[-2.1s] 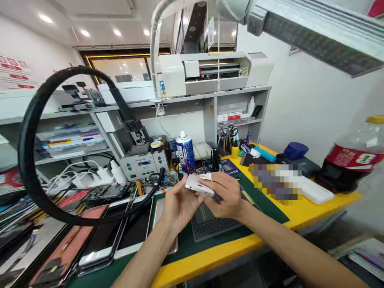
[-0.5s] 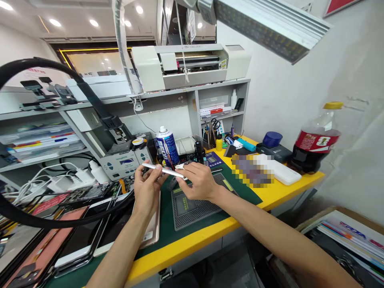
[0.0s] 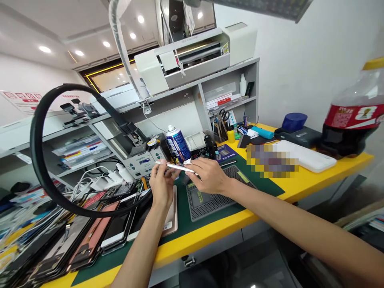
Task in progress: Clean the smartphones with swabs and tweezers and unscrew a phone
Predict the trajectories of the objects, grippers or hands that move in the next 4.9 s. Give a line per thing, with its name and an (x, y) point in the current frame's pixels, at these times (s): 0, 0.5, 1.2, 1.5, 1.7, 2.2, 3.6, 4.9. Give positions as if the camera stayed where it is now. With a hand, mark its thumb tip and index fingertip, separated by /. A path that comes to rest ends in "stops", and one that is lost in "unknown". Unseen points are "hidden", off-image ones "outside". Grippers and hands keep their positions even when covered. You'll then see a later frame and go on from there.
white smartphone: (179, 168) (178, 168) (175, 167) (181, 169) (180, 168) (182, 173) (175, 183) (166, 173)
small white cleaning wipe: (188, 162) (188, 162) (180, 160) (185, 162) (184, 161) (183, 164) (176, 179) (180, 169)
left hand: (166, 162)/(165, 163) (165, 162)/(170, 165) (170, 165)/(170, 162) (179, 168)/(177, 162) (179, 169)/(175, 162) (166, 164)/(175, 162) (167, 167)/(176, 171) (152, 166)/(154, 167)
right hand: (188, 175)/(185, 169) (190, 174)/(184, 167) (181, 173)/(178, 169) (184, 173)/(182, 170) (185, 173)/(179, 168) (184, 176)/(178, 170) (177, 195)/(172, 188) (181, 180)/(172, 176)

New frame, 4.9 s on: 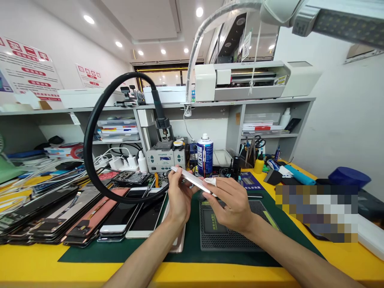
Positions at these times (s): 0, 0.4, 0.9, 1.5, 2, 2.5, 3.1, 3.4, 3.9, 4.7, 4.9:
white smartphone: (194, 181) (194, 178) (194, 176) (192, 174) (191, 176) (192, 178) (194, 179) (196, 178) (200, 181) stops
left hand: (182, 168)/(181, 169) (183, 167)/(180, 166) (188, 169)/(182, 166) (185, 167)/(201, 163) (173, 163)/(207, 167) (177, 165)/(206, 168) (180, 166)/(208, 170) (181, 165)/(208, 171) (187, 168)/(211, 174) (189, 169)/(208, 172) (187, 170)/(202, 171)
right hand: (207, 194)/(201, 186) (209, 192)/(204, 184) (209, 189)/(203, 181) (210, 187)/(206, 179) (209, 192)/(205, 183) (208, 191)/(205, 186) (207, 191)/(205, 184) (209, 190)/(205, 184) (209, 193)/(205, 186) stops

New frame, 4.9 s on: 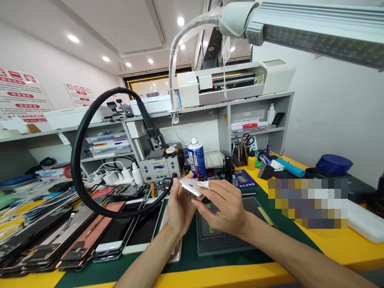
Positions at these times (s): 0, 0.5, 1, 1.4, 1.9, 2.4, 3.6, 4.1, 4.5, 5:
white smartphone: (191, 187) (197, 191) (198, 188) (194, 188) (194, 187) (195, 178) (217, 216) (216, 224) stops
small white cleaning wipe: (203, 184) (203, 184) (205, 183) (204, 188) (203, 187) (212, 174) (238, 210) (243, 215) (245, 201) (235, 203)
left hand: (176, 177)/(192, 176) (181, 182)/(191, 175) (183, 176)/(194, 175) (185, 177)/(196, 177) (185, 177)/(193, 176) (169, 173)/(193, 176) (141, 170)/(182, 161) (136, 171)/(182, 161) (133, 171)/(176, 159) (133, 171)/(174, 159)
right hand: (198, 201)/(196, 191) (198, 198)/(194, 191) (202, 198)/(198, 190) (200, 201)/(195, 193) (202, 199)/(194, 193) (209, 187)/(202, 178) (228, 198)/(230, 202) (231, 206)/(236, 211) (240, 209)/(235, 195) (242, 196)/(243, 201)

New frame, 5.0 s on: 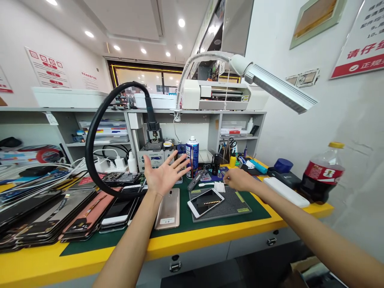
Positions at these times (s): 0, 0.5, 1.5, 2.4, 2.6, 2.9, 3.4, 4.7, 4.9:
toothbrush with white head and dark handle: (208, 185) (210, 181) hidden outside outside outside outside outside outside
right hand: (225, 182)/(226, 186) (209, 183)/(210, 179) unknown

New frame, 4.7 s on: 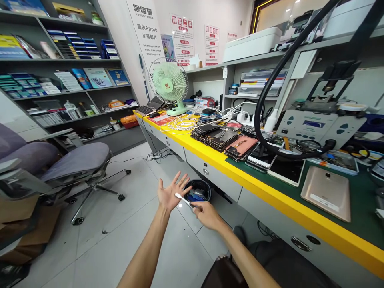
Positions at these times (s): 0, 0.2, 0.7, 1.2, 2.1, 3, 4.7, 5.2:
toothbrush with white head and dark handle: (190, 204) (190, 202) (202, 196) (184, 209) (200, 200) (207, 205) (224, 213) outside
left hand: (162, 179)/(181, 172) (162, 180)/(181, 173) (162, 180)/(181, 173) (177, 182)/(193, 180) (174, 185)/(194, 186) (169, 189)/(188, 190) (180, 196)/(198, 192) unknown
right hand: (197, 206)/(192, 200) (198, 207)/(192, 201) (203, 203)/(199, 196) (193, 213)/(192, 210) (206, 206)/(206, 206) (210, 211)/(209, 212) (226, 222)/(225, 224) outside

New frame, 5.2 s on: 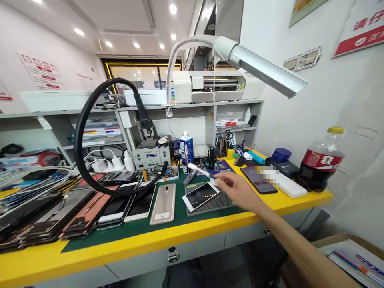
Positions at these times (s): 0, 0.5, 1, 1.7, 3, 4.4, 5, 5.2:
small white cleaning wipe: (216, 181) (216, 181) (216, 181) (216, 181) (212, 175) (200, 172) (200, 176) (199, 176)
toothbrush with white head and dark handle: (209, 175) (215, 169) (215, 170) (218, 170) hidden hidden hidden hidden
right hand: (217, 182)/(213, 182) (218, 168)/(219, 167) (219, 168)/(217, 167) (219, 173)/(224, 178) (212, 173)/(213, 168) (201, 168)/(202, 165) (200, 172)/(198, 169) (199, 172)/(197, 171)

